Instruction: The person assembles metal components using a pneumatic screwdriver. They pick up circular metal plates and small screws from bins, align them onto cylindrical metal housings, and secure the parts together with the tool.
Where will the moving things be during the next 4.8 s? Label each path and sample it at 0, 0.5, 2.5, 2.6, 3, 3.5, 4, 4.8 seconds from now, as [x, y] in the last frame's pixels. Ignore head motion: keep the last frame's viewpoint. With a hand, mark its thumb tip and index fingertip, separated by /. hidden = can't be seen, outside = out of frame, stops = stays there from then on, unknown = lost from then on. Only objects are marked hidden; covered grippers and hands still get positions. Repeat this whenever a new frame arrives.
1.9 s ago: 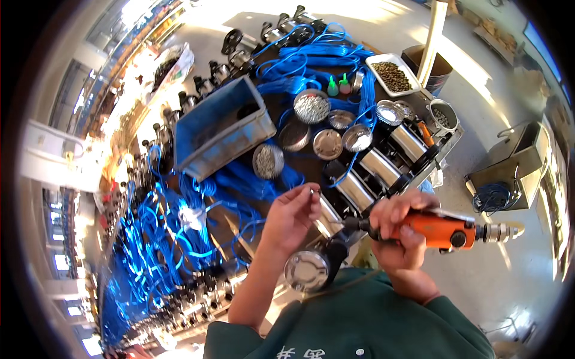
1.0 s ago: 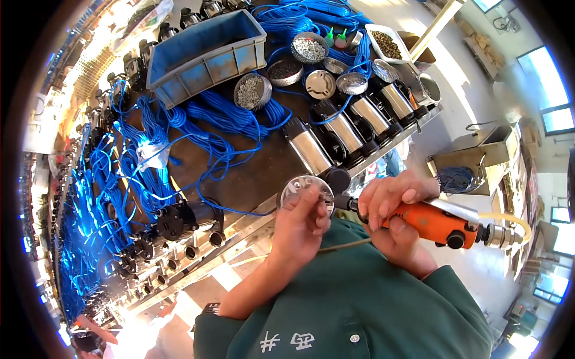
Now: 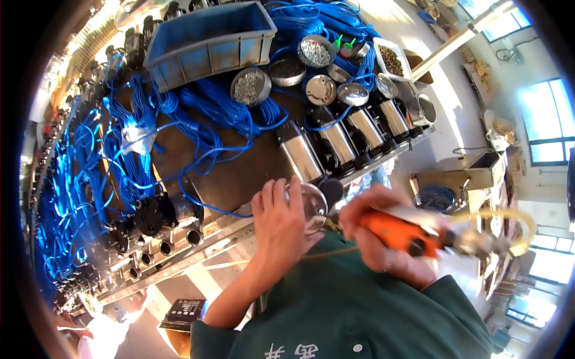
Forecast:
orange pneumatic screwdriver: [400, 233] [463, 173] [359, 115] [355, 115] [357, 121] stops
steel and black pump with strainer cap: [309, 205] [267, 234] [206, 193] stops
steel and black cylindrical pump: [302, 156] [302, 156] [302, 156] [302, 156] [302, 156] [295, 191] [341, 194] [344, 181]
blue power cable: [270, 115] [270, 115] [270, 115] [270, 115] [270, 115] [270, 115] [266, 162] [281, 127]
left hand: [317, 226]/[303, 180] [295, 231]/[288, 215] [236, 203]/[230, 215] [235, 203]/[229, 215] [260, 233]/[259, 236] [248, 181]/[262, 179] [279, 201]/[288, 203] [295, 149]/[304, 149]
right hand: [358, 229]/[351, 208] [442, 174]/[446, 152] [367, 107]/[358, 112] [361, 107]/[353, 112] [318, 179]/[318, 168] [323, 182]/[320, 174] [374, 163]/[369, 165] [383, 157]/[382, 144]

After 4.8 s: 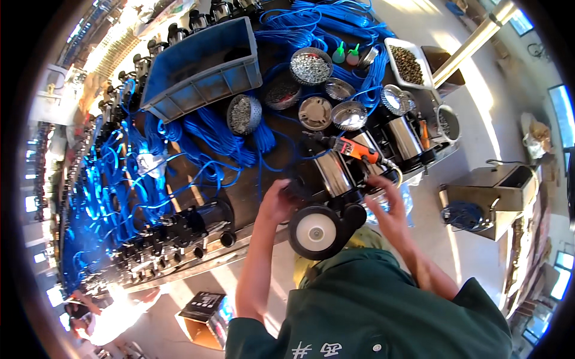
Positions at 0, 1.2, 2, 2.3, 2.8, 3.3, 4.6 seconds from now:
orange pneumatic screwdriver: [354, 150] [354, 150] [354, 150] [358, 154] [387, 157] [428, 178] [428, 291]
round black cover plate: [293, 189] [320, 231] stops
left hand: [284, 183]/[295, 181] [324, 255]/[321, 222] [326, 159]/[325, 140] [340, 156]/[339, 144] [254, 66]/[255, 67] [233, 114]/[233, 111] [298, 235]/[310, 235]
right hand: [369, 200]/[372, 183] [352, 211]/[348, 204] [357, 158]/[347, 161] [357, 141]/[344, 151] [394, 143]/[386, 142] [442, 163]/[435, 152] [403, 285]/[425, 251]

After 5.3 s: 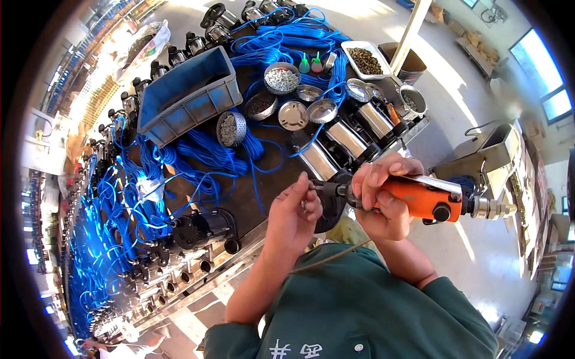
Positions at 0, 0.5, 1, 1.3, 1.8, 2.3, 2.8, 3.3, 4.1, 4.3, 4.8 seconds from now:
orange pneumatic screwdriver: [419, 198] [396, 152] [351, 153] [345, 160] [376, 194] [374, 216] [375, 218] [369, 230] [356, 230] [347, 240] [353, 225]
left hand: [299, 178]/[310, 184] [312, 168]/[311, 179] [320, 227]/[292, 182] [321, 230]/[295, 186] [262, 212]/[268, 206] [280, 216]/[299, 213] [287, 214]/[304, 208] [292, 215]/[304, 216] [305, 227]/[309, 224] [310, 224]/[299, 233] [288, 223]/[293, 223]
right hand: [387, 198]/[398, 165] [361, 153]/[358, 126] [320, 159]/[317, 142] [315, 166]/[312, 154] [342, 188]/[342, 160] [339, 218]/[345, 188] [340, 218]/[349, 189] [331, 224]/[343, 207] [327, 226]/[327, 210] [320, 231]/[318, 223] [326, 225]/[321, 205]

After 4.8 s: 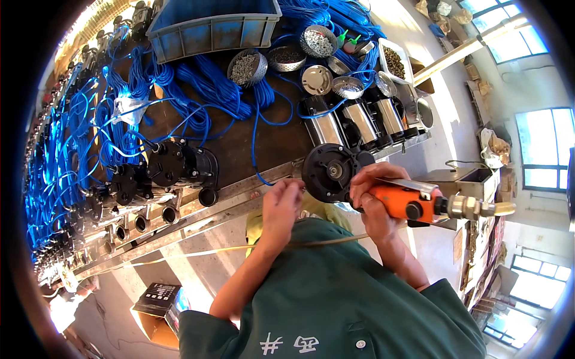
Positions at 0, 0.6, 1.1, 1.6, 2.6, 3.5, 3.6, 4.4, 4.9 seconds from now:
orange pneumatic screwdriver: [400, 201] [427, 197] [400, 176] [372, 178] [445, 195] [420, 167] [414, 167] [427, 175] [434, 163]
small silver screw: hidden [322, 197] [319, 177] hidden hidden hidden hidden hidden hidden
small silver screw: hidden hidden hidden hidden hidden hidden hidden [306, 159] [331, 158]
left hand: [296, 185]/[300, 186] [310, 198]/[312, 193] [318, 191]/[318, 174] [321, 189]/[306, 174] [322, 169]/[328, 166] [341, 188]/[333, 170] [341, 192]/[331, 175] [300, 153]/[305, 150] [323, 149]/[327, 151]
right hand: [365, 195]/[372, 171] [392, 193]/[405, 161] [361, 169]/[371, 146] [333, 172]/[336, 155] [415, 187]/[428, 157] [391, 156]/[400, 140] [386, 155]/[396, 141] [395, 157]/[410, 136] [407, 153]/[415, 128]

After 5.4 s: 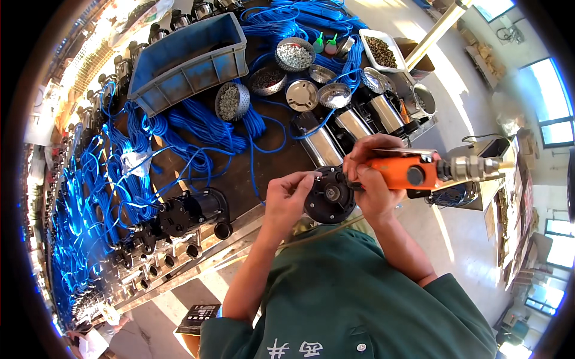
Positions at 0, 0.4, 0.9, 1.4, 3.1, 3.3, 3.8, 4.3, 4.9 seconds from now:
orange pneumatic screwdriver: [399, 173] [365, 170] [392, 183] [431, 203] [407, 206] [410, 195] [407, 194] [406, 194] [431, 211]
round perforated steel strainer cap: [302, 95] [302, 95] [302, 95] [302, 95] [302, 95] [302, 95] [302, 95] [302, 95] [317, 103]
left hand: [314, 182]/[316, 176] [318, 204]/[308, 177] [273, 184]/[279, 176] [304, 184]/[314, 184] [343, 217]/[339, 193] [348, 213]/[344, 188] [239, 115]/[239, 112] [284, 94]/[281, 82] [292, 105]/[288, 93]
right hand: [360, 166]/[370, 141] [327, 168]/[329, 149] [359, 173]/[364, 147] [390, 194]/[411, 168] [382, 197]/[392, 179] [381, 191]/[391, 172] [376, 190]/[388, 173] [379, 191]/[384, 178] [404, 204]/[413, 190]

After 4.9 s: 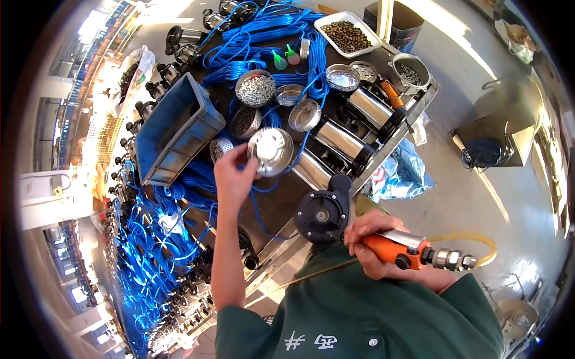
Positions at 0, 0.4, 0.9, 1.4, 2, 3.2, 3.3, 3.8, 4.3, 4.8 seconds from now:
orange pneumatic screwdriver: [392, 250] [429, 241] [430, 225] [421, 208] [420, 201] [419, 196] [423, 197] [428, 197] [432, 192] [437, 197]
round perforated steel strainer cap: [270, 151] [317, 213] [327, 221] [287, 206] [328, 216] [322, 215] stops
left hand: [252, 161]/[246, 148] [304, 240]/[310, 229] [334, 240]/[322, 206] [308, 230]/[272, 188] [341, 234]/[315, 191] [233, 124]/[231, 122] [233, 109]/[232, 107] [256, 89]/[257, 88] [250, 88]/[250, 91] [261, 95]/[258, 92]
right hand: [357, 247]/[362, 233] [404, 233]/[416, 216] [401, 219]/[416, 200] [397, 206]/[404, 186] [391, 199]/[397, 180] [395, 195]/[401, 179] [399, 196]/[406, 180] [406, 193]/[413, 179] [409, 190]/[416, 174] [414, 194]/[421, 179]

